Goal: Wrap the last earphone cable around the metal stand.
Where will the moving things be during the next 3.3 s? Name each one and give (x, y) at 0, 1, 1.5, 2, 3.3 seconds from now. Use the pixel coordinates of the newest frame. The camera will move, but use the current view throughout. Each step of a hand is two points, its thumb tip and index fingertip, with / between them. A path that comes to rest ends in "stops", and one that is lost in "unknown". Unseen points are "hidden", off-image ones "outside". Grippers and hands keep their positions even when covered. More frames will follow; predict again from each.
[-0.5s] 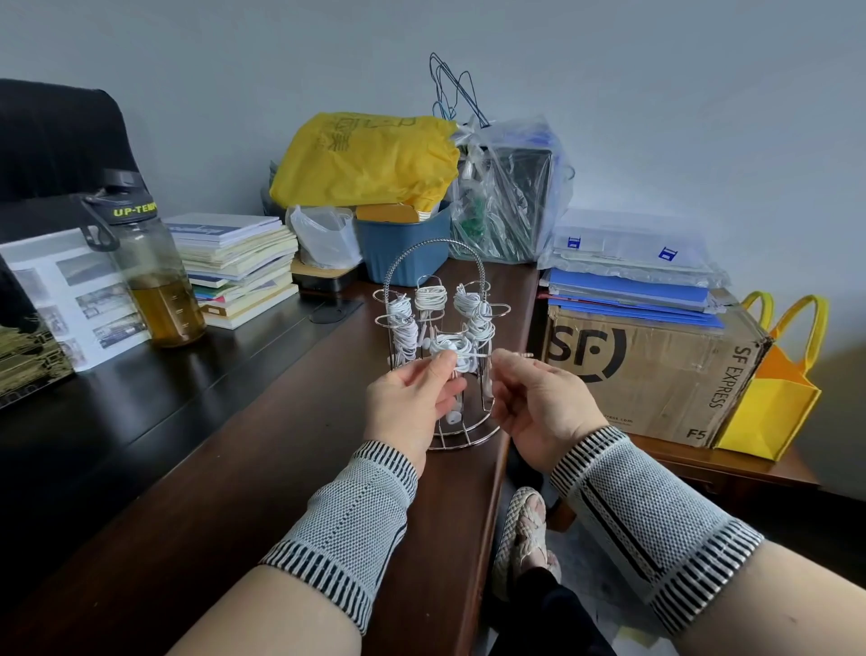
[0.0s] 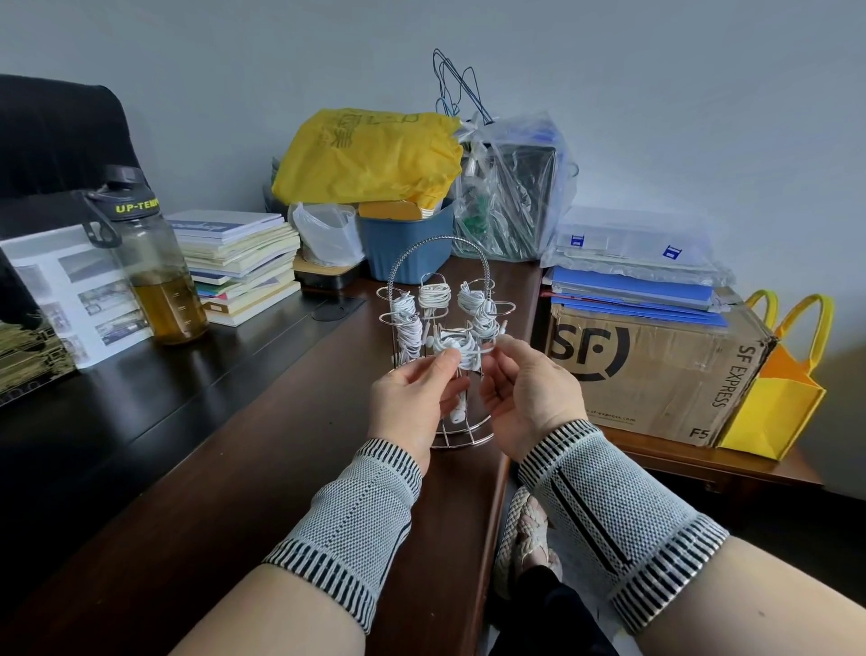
right hand: (489, 338)/(494, 338) (486, 368)/(483, 373) (485, 368)/(483, 369) (480, 356)/(478, 364) (482, 344)/(488, 340)

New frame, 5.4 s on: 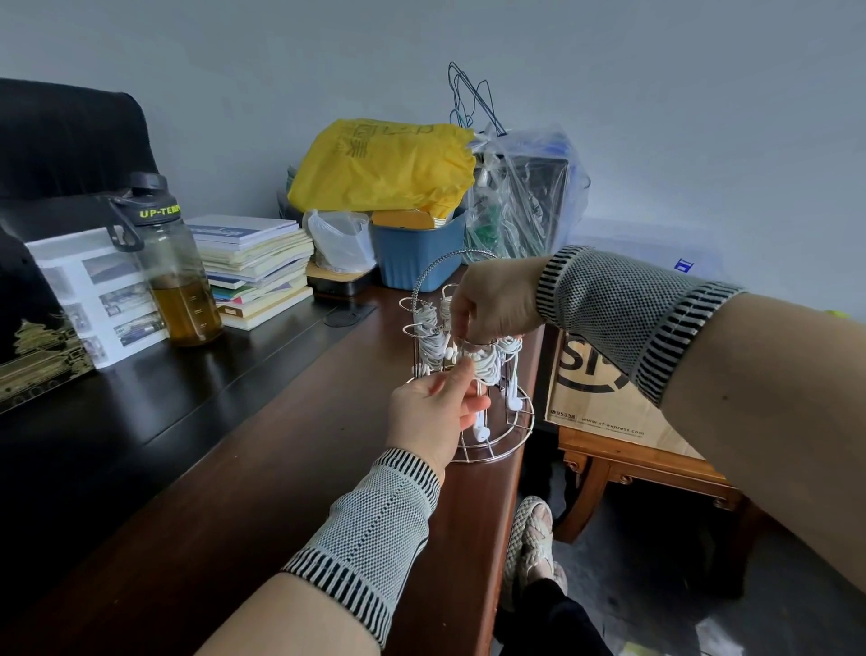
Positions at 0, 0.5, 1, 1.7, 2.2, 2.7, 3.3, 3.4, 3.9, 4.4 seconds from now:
white wired earphones: (482, 365) (480, 361) (477, 360) (478, 351) (474, 345) (470, 344) (468, 331) (467, 324) (457, 287) (458, 272)
metal wire stand: (470, 361) (468, 361) (468, 360) (469, 359) (466, 360) (466, 360) (466, 346) (467, 339) (456, 300) (457, 283)
left hand: (471, 358)/(475, 378) (471, 357)/(474, 377) (470, 329)/(463, 368) (472, 333)/(459, 352) (438, 392)/(445, 395) (440, 417)/(448, 420) (424, 415)/(409, 412) (426, 405)/(411, 408) (422, 363)/(413, 346) (426, 345)/(414, 331)
right hand: (463, 337)/(464, 333) (478, 287)/(472, 298) (489, 319)/(489, 378) (476, 329)/(488, 358) (511, 398)/(502, 414) (480, 378)/(492, 399) (462, 429)/(493, 428) (460, 421)/(488, 421) (467, 364)/(471, 369) (473, 344)/(473, 354)

